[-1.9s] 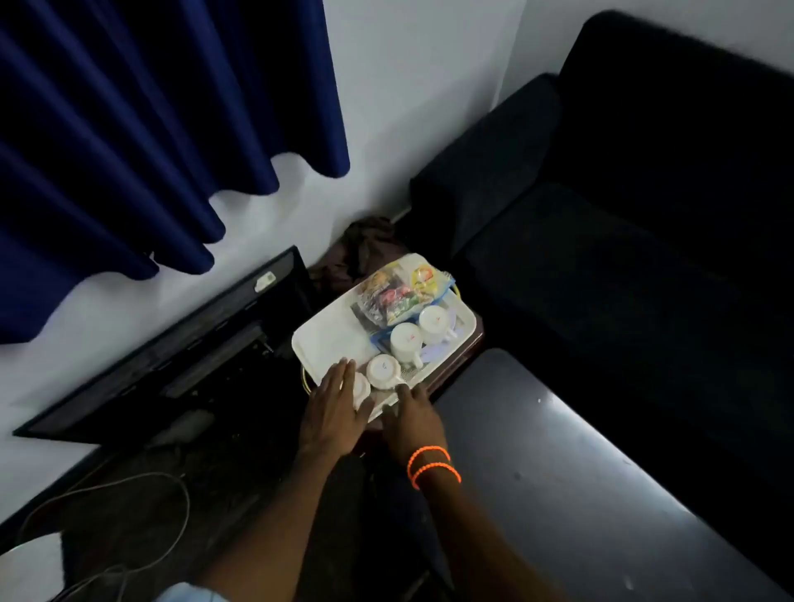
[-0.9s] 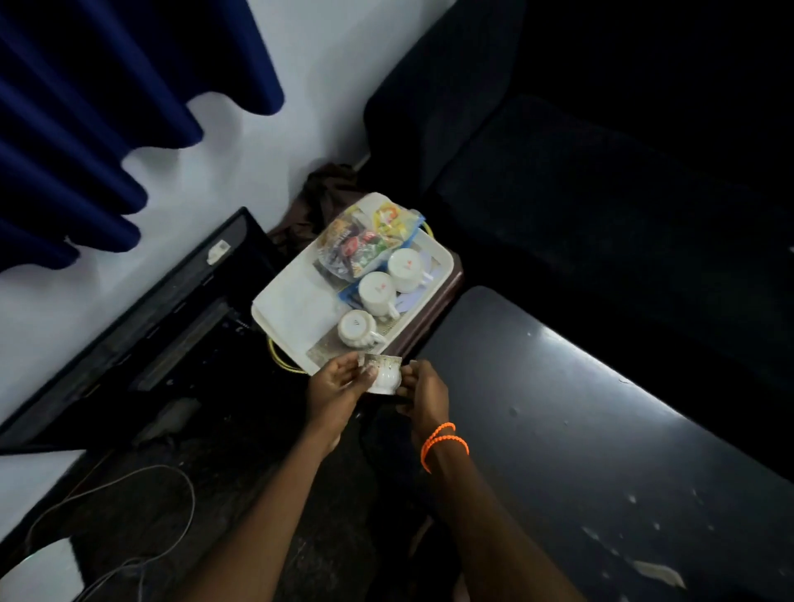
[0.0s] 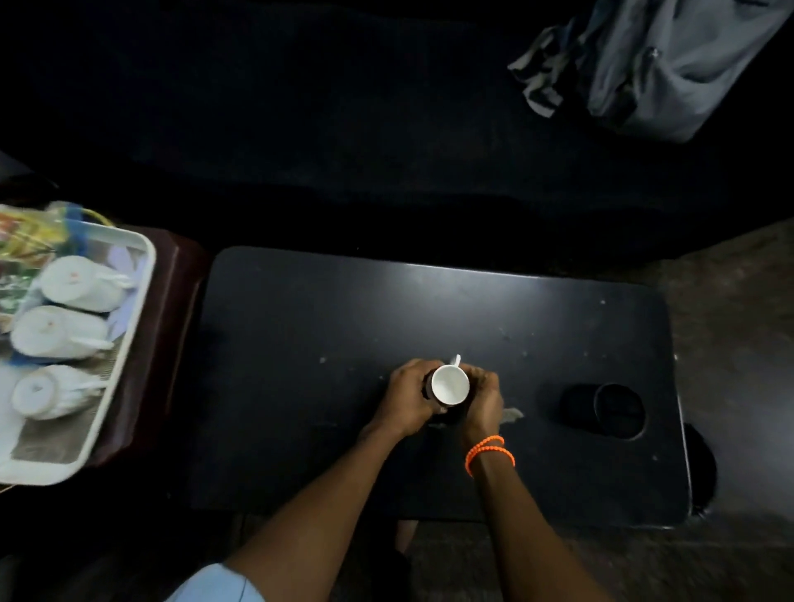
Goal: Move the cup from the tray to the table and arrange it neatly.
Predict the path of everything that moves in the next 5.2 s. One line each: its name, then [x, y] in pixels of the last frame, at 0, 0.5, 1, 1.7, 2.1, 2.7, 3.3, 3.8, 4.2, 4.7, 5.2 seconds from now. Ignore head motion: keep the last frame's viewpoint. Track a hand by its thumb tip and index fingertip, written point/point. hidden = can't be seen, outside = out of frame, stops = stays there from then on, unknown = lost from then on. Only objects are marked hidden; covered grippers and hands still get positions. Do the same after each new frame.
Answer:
small patterned white cup: [52, 392] [52, 392] [60, 389] [53, 395] [248, 375] [387, 378] [411, 371] stops
plain white mug: [58, 333] [58, 333] [58, 333] [58, 333] [58, 333] [58, 333] [58, 333] [55, 332] [64, 345] [303, 394] [408, 427]
left hand: [443, 416]/[445, 371] [400, 405]/[399, 367] [0, 391]/outside [31, 395]/[45, 384] [259, 401]/[234, 369] [390, 406]/[369, 370] [281, 346]/[280, 335] [3, 333]/[55, 345] [46, 327]/[55, 329] [302, 419]/[281, 368] [408, 456]/[401, 415]
right hand: [475, 372]/[452, 369] [462, 353]/[472, 347] [88, 376]/[96, 371] [41, 374]/[30, 383] [268, 356]/[247, 367] [401, 345]/[384, 364] [309, 312]/[318, 318] [59, 316]/[66, 337] [91, 314]/[65, 337] [350, 375]/[318, 380] [449, 418]/[422, 422]

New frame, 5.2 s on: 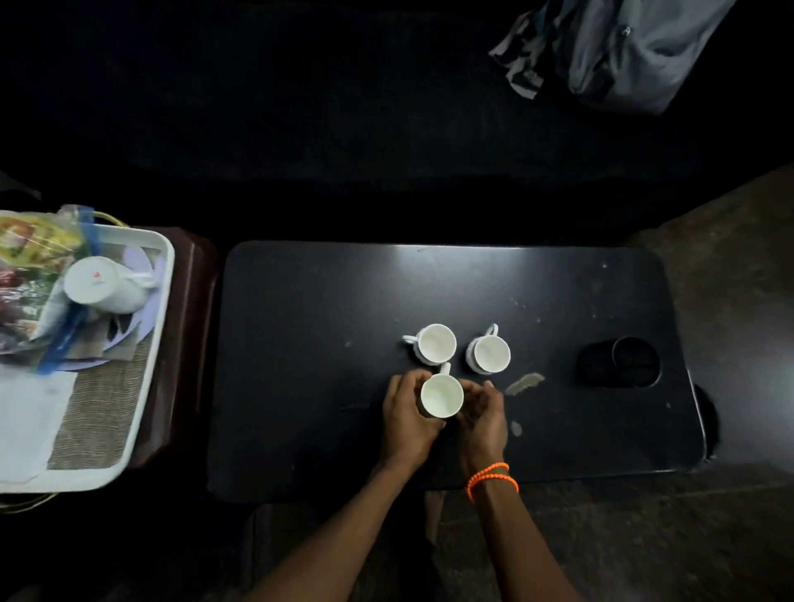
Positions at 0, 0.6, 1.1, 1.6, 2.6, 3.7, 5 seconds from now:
small patterned white cup: [489, 354] [489, 354] [489, 354] [489, 354] [489, 354] [489, 354] [537, 390]
plain white mug: [442, 396] [454, 379] stops
plain white mug: [107, 284] [107, 284] [107, 284] [100, 283] [354, 352] [409, 381] [407, 380]
left hand: [446, 423]/[435, 385] [386, 399]/[388, 370] [99, 306]/[86, 312] [29, 280]/[82, 288] [343, 388]/[337, 334] [404, 410]/[400, 379] [526, 415]/[507, 373]
right hand: [481, 383]/[456, 388] [441, 425]/[424, 429] [154, 321]/[155, 324] [90, 244]/[94, 266] [384, 341]/[355, 361] [515, 389]/[518, 368] [530, 414]/[523, 387]

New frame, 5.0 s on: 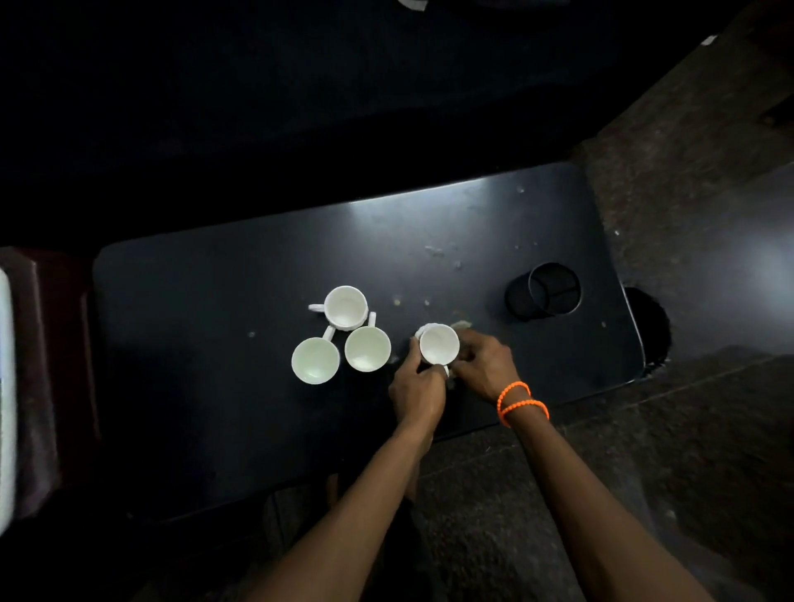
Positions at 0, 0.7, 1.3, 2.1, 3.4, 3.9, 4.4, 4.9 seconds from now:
small patterned white cup: [438, 345] [465, 391] [424, 404] stops
small patterned white cup: [345, 308] [345, 308] [345, 308] [345, 308] [344, 306] [376, 314] [425, 311] [422, 311]
plain white mug: [367, 349] [367, 349] [364, 350] [365, 378] [323, 432] stops
left hand: [444, 371]/[423, 330] [460, 415]/[448, 376] [377, 384]/[379, 363] [366, 395]/[359, 362] [349, 310]/[368, 312] [345, 298]/[380, 317] [400, 290]/[427, 315] [379, 300]/[406, 318]
right hand: [451, 367]/[443, 340] [479, 410]/[463, 381] [394, 347]/[364, 318] [398, 389]/[390, 379] [359, 296]/[351, 281] [400, 300]/[380, 310] [452, 295]/[432, 312] [444, 306]/[447, 298]

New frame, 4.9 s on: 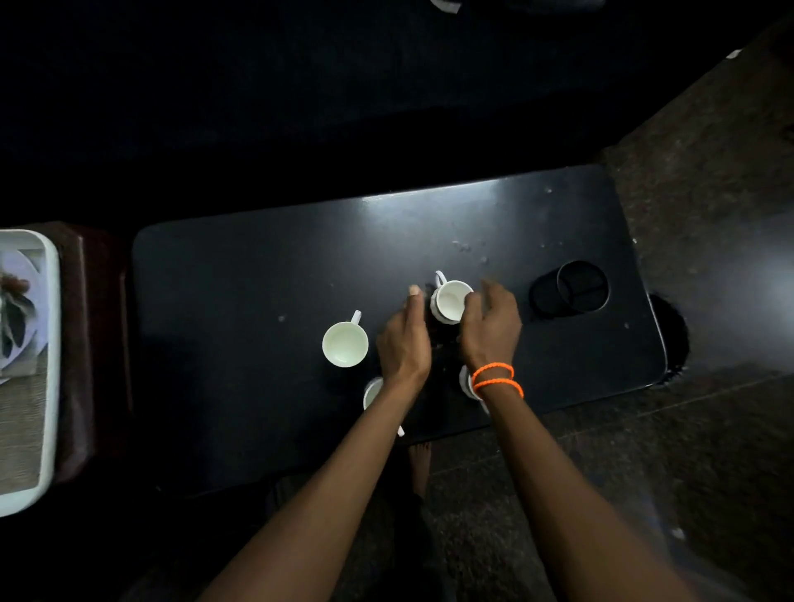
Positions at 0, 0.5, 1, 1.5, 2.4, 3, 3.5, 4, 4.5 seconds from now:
small patterned white cup: [469, 385] [469, 385] [469, 385] [469, 385] [469, 385] [476, 375] [480, 377] [480, 376] [488, 374]
plain white mug: [375, 395] [375, 395] [375, 395] [375, 395] [375, 395] [388, 396] [408, 394] [407, 396] [397, 399]
plain white mug: [345, 344] [347, 339] [373, 318] [378, 317] stops
left hand: [414, 286]/[437, 306] [317, 314]/[339, 333] [343, 298]/[367, 319] [402, 339]/[357, 299] [404, 336]/[362, 298] [413, 419]/[373, 380] [428, 420]/[394, 378] [436, 412]/[389, 371] [308, 352]/[277, 338]
right hand: [475, 297]/[477, 290] [371, 319]/[364, 347] [395, 305]/[384, 325] [437, 294]/[470, 274] [436, 312]/[473, 284] [461, 391]/[486, 359] [466, 392]/[490, 362] [456, 386]/[494, 351] [352, 338]/[366, 303]

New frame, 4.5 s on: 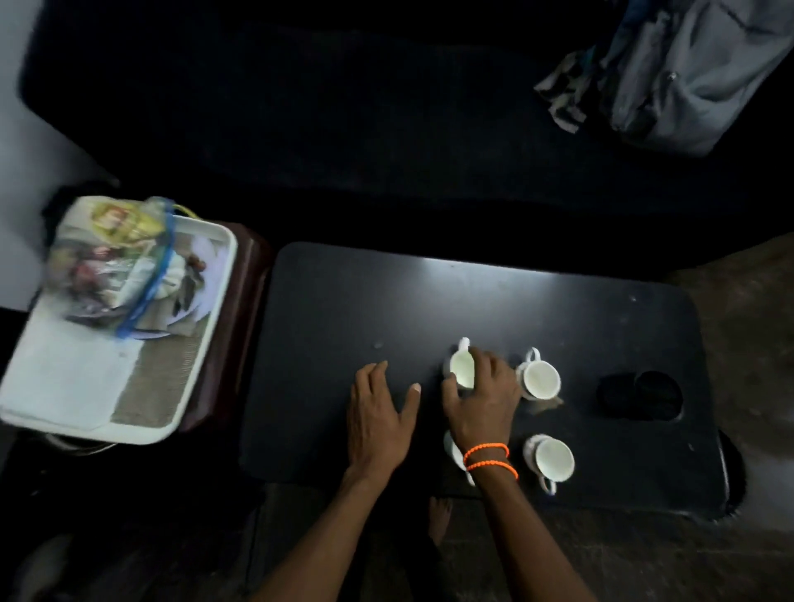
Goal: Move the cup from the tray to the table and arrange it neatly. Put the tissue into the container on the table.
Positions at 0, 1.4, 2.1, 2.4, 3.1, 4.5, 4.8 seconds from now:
white tissue: [68, 376] [127, 360] [305, 332] [432, 339] [669, 424] [662, 405] [652, 431]
black mesh container: [641, 396] [641, 396] [641, 396] [641, 396] [641, 396] [647, 408] [637, 434]
left hand: [415, 383]/[385, 363] [55, 406]/[37, 396] [267, 343]/[263, 334] [426, 339]/[416, 332] [687, 418]/[688, 417] [656, 370]/[649, 394] [639, 393]/[628, 423]
right hand: [449, 381]/[467, 355] [82, 365]/[101, 345] [286, 341]/[289, 329] [455, 340]/[458, 327] [716, 454]/[712, 421] [715, 399]/[675, 406] [712, 431]/[673, 436]

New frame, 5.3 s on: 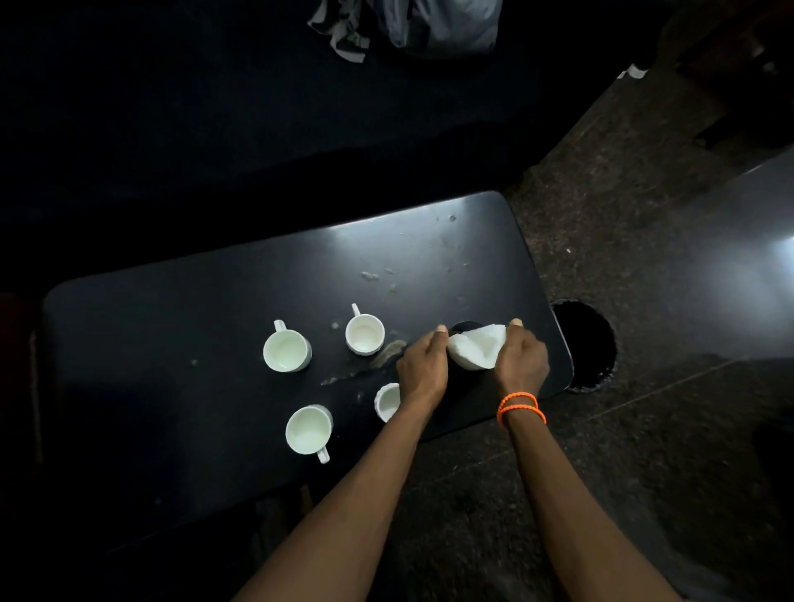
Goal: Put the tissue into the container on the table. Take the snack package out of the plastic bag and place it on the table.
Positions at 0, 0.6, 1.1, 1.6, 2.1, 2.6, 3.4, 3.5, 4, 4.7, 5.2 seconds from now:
clear zip bag of snacks: outside outside outside outside outside outside [45, 334] [26, 336] outside outside outside
yellow snack package: outside outside outside outside outside outside [18, 301] [0, 304] [6, 323] [91, 344] outside
left hand: [439, 326]/[452, 341] [199, 338]/[209, 340] outside outside outside outside [35, 332]/[52, 319] [25, 326]/[31, 318] outside outside outside
right hand: [520, 322]/[506, 334] [238, 296]/[248, 280] outside outside outside outside/[19, 286] [64, 321]/[76, 323] [28, 334]/[56, 329] [109, 322]/[107, 318] [51, 367]/[98, 353] outside

